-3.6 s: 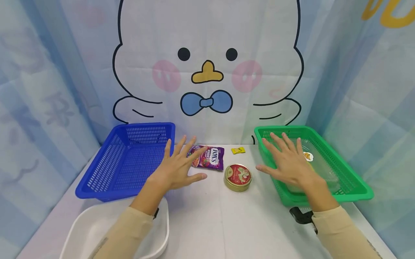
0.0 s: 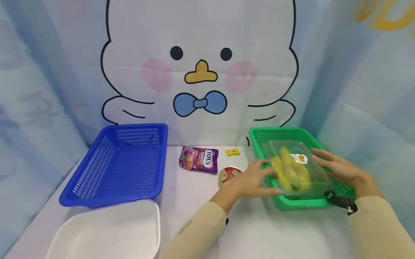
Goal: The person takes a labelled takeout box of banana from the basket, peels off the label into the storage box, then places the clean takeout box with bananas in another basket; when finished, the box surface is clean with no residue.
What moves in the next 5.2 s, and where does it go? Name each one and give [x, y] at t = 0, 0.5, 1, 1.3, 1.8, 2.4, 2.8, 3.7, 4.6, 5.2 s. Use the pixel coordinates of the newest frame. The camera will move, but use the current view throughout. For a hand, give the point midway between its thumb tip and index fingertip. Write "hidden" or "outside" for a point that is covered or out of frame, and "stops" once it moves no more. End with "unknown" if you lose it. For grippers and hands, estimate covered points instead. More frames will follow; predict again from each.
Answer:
clear plastic takeout box of bananas: [296, 168] [295, 168] [296, 170] [295, 169] [299, 168] [300, 165] [300, 161] [287, 159] [244, 172] [223, 183]
white sticker label with banana picture: [300, 158] [299, 159] [299, 160] [297, 158] [299, 156] [301, 152] [301, 146] [289, 142] [246, 153] [224, 164]
left hand: [279, 184] [279, 186] [279, 186] [279, 186] [278, 189] [266, 180] [254, 169] [229, 149] [208, 147] [199, 154]
right hand: [311, 154] [312, 160] [315, 163] [314, 161] [318, 158] [323, 154] [323, 149] [313, 143] [268, 147] [245, 154]

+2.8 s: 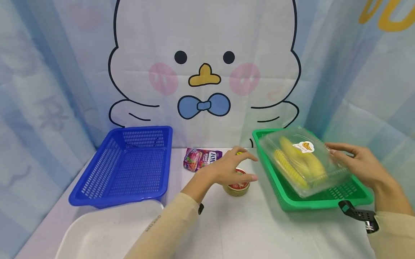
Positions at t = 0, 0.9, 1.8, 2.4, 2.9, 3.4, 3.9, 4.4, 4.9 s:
clear plastic takeout box of bananas: [303, 161] [290, 158] [249, 171] [228, 182] [218, 186] [212, 188] [206, 183] [199, 175] [205, 179]
white sticker label with banana picture: [304, 147] [292, 142] [250, 153] [229, 163] [219, 168] [213, 171] [206, 166] [198, 160] [206, 164]
left hand: [258, 170] [232, 150] [212, 148] [203, 155] [195, 163] [190, 168] [182, 164] [174, 163] [180, 169]
right hand: [327, 149] [317, 143] [271, 148] [248, 155] [240, 157] [233, 157] [233, 151] [241, 161] [246, 174]

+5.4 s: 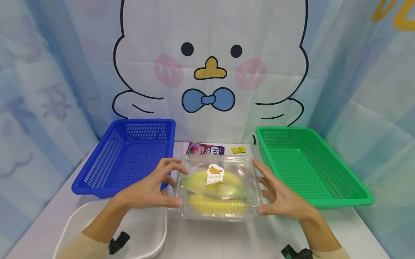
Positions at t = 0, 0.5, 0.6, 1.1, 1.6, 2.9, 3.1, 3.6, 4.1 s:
clear plastic takeout box of bananas: [217, 188] [217, 199] [217, 201] [216, 207] [218, 209] stops
white sticker label with banana picture: [215, 174] [215, 186] [215, 188] [215, 194] [217, 196] stops
left hand: [188, 186] [191, 199] [191, 200] [192, 205] [195, 205] [211, 191] [216, 193] [223, 200] [228, 204]
right hand: [254, 180] [255, 190] [254, 192] [253, 201] [255, 202] [244, 201] stops

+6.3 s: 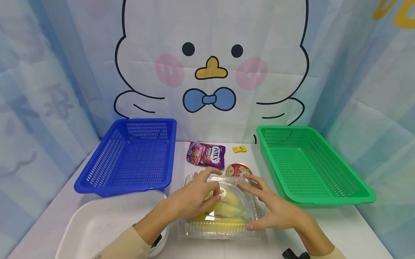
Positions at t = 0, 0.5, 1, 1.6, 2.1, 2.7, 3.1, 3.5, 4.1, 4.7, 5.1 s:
white sticker label with banana picture: [220, 193] [219, 190] [212, 183] [209, 166] [192, 161] [168, 163] [149, 168] [133, 175] [111, 192] [107, 203] [112, 207]
left hand: [220, 197] [218, 195] [212, 187] [204, 174] [187, 170] [164, 170] [146, 174] [130, 182] [106, 198] [103, 210] [109, 212]

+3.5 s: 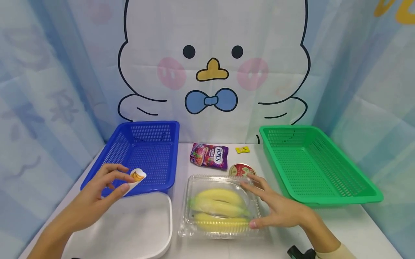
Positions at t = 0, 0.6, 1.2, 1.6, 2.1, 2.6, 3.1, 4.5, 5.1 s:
white sticker label with banana picture: [137, 177] [114, 194] [111, 204] [116, 208] [123, 210] [130, 218] [131, 223] stops
left hand: [134, 184] [111, 200] [108, 211] [115, 213] [124, 212] [130, 220] [132, 226] stops

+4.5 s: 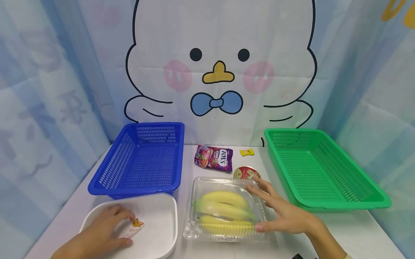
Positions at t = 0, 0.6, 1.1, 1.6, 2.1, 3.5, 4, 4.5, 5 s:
left hand: [139, 230] [137, 229] [133, 223] [139, 215] [147, 208] [149, 192] [177, 188] [194, 195] [207, 204]

